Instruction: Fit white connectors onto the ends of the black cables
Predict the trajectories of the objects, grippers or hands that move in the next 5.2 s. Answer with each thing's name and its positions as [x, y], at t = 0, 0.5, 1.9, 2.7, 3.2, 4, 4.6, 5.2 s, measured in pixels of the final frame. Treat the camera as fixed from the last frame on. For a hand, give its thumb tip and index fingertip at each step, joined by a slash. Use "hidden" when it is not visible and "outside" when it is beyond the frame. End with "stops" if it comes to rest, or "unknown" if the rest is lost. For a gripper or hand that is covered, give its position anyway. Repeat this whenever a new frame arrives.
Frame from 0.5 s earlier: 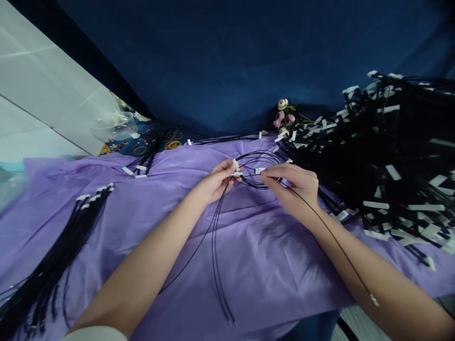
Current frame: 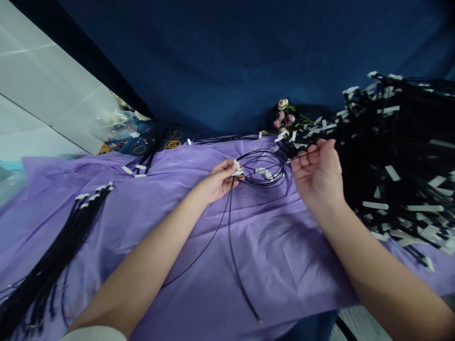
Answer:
right hand: [325, 140]/[311, 144] [264, 175]/[267, 176] [266, 175]/[267, 177] [266, 175]/[268, 181] [263, 176]/[268, 185] [263, 175]/[274, 184] stops

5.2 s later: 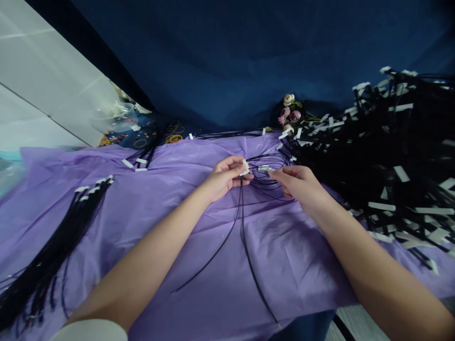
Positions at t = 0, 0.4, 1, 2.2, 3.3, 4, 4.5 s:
right hand: [268, 171]/[277, 181] [268, 170]/[276, 180] [267, 174]/[268, 177] [261, 175]/[261, 176] [259, 175]/[257, 176] [258, 174]/[256, 174] [246, 196]/[243, 202]

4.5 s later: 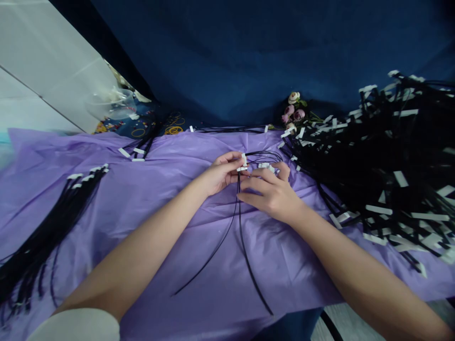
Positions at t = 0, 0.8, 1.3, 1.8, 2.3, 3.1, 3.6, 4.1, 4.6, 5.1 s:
black cable harness with white connectors: [254, 168] [258, 173] [261, 173] [260, 174] [261, 174] [256, 177] [254, 177] [256, 169] [256, 164] [256, 164]
left hand: [246, 160]/[243, 157] [248, 162]/[243, 158] [248, 163]/[244, 159] [247, 162]/[244, 158] [247, 162]/[244, 158] [250, 166]/[248, 163] [250, 166]/[248, 164] [245, 160]/[242, 157] [239, 154]/[238, 154] [239, 154]/[239, 154]
right hand: [246, 192]/[242, 198] [271, 161]/[271, 165] [296, 149]/[290, 148] [273, 169]/[277, 175] [273, 166]/[279, 173] [263, 174]/[261, 171] [259, 172]/[259, 175] [263, 177]/[260, 176] [244, 195]/[251, 191] [244, 193]/[245, 190]

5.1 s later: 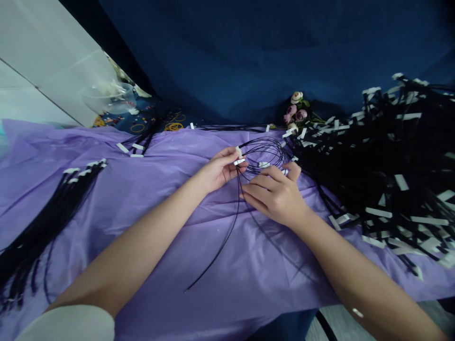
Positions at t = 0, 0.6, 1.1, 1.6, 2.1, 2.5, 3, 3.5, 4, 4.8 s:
left hand: [240, 153]/[239, 152] [239, 152]/[239, 152] [239, 153]/[239, 152] [239, 152]/[239, 152] [239, 152]/[239, 151] [242, 153]/[239, 153] [245, 158]/[242, 155] [247, 161]/[244, 157] stops
right hand: [243, 193]/[245, 190] [244, 196]/[240, 197] [241, 199]/[239, 200] [247, 200]/[251, 198] [268, 175]/[267, 177] [350, 136]/[320, 144] [269, 174]/[270, 169] [269, 174]/[267, 173] [270, 173]/[268, 174] [268, 173]/[269, 178]

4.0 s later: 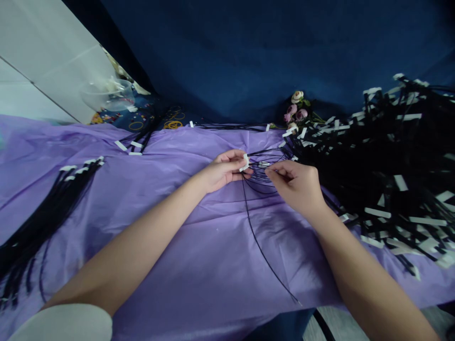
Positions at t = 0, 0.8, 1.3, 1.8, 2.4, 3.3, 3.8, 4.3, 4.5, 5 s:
black cable harness with white connectors: [259, 170] [260, 171] [259, 173] [257, 172] [259, 163] [261, 159] [265, 164] [262, 165] stops
left hand: [248, 162]/[246, 157] [248, 162]/[246, 156] [250, 163]/[248, 159] [249, 162]/[246, 159] [244, 155]/[240, 153] [242, 152]/[238, 151] [245, 155]/[240, 152] [247, 159]/[244, 154] [247, 160]/[244, 154] [250, 162]/[247, 157]
right hand: [270, 172]/[268, 173] [269, 172]/[269, 177] [267, 171]/[266, 174] [265, 171]/[264, 174] [263, 178]/[256, 175] [279, 156]/[274, 161] [294, 152]/[291, 148] [266, 171]/[265, 173] stops

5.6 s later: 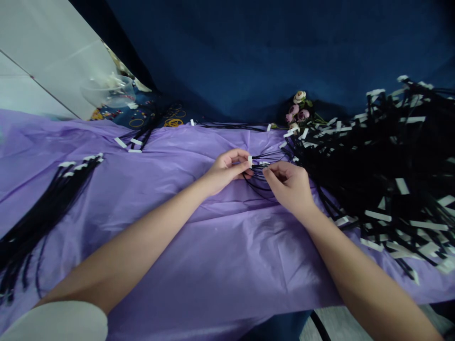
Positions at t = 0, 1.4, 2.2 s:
right hand: [265, 171]/[265, 177] [260, 170]/[257, 175] [257, 169]/[256, 168]

